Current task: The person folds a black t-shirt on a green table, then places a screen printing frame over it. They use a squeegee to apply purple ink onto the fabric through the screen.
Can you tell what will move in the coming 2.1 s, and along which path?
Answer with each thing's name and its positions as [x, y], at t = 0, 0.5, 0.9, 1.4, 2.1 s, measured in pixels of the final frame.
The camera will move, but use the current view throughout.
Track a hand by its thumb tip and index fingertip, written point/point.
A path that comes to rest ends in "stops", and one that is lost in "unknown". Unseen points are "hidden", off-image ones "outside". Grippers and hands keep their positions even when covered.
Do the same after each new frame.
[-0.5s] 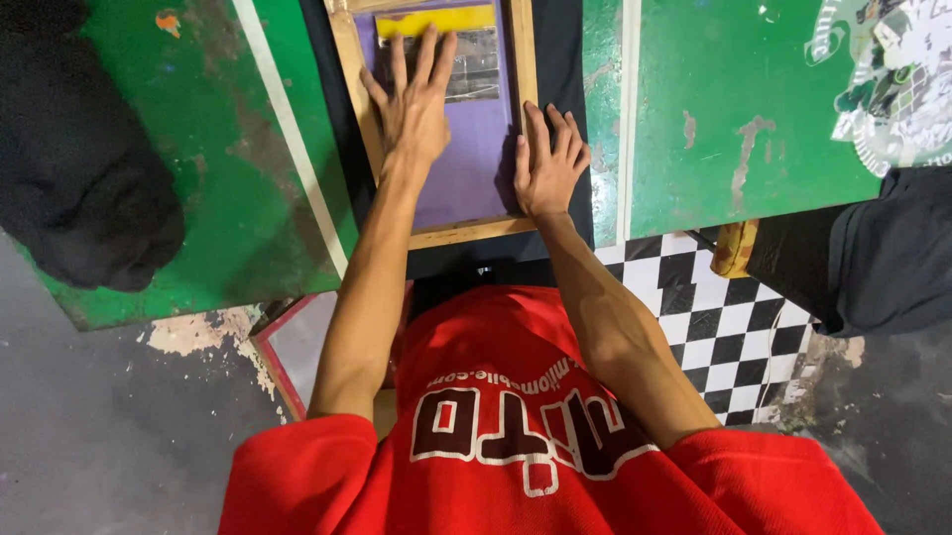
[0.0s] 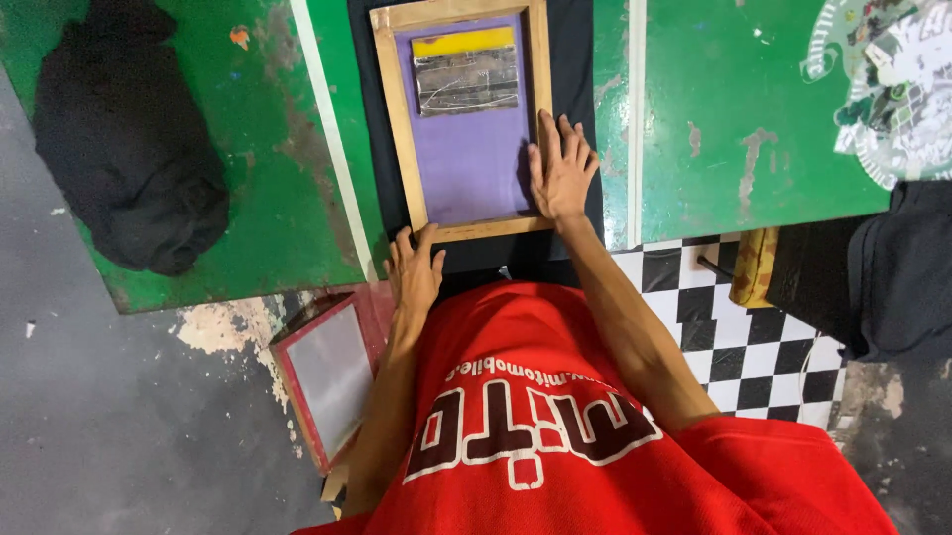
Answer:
wooden screen printing frame with purple mesh: [469, 119] [476, 145] [479, 167] [478, 162] [482, 139]
left hand: [443, 252]/[433, 225] [443, 262]/[438, 243] [432, 275]/[432, 250] [430, 266]/[429, 242] [447, 257]/[445, 237]
right hand: [531, 145]/[542, 112] [546, 252]/[546, 222] [553, 260]/[555, 238] [556, 254]/[560, 229] [545, 239]/[550, 231]

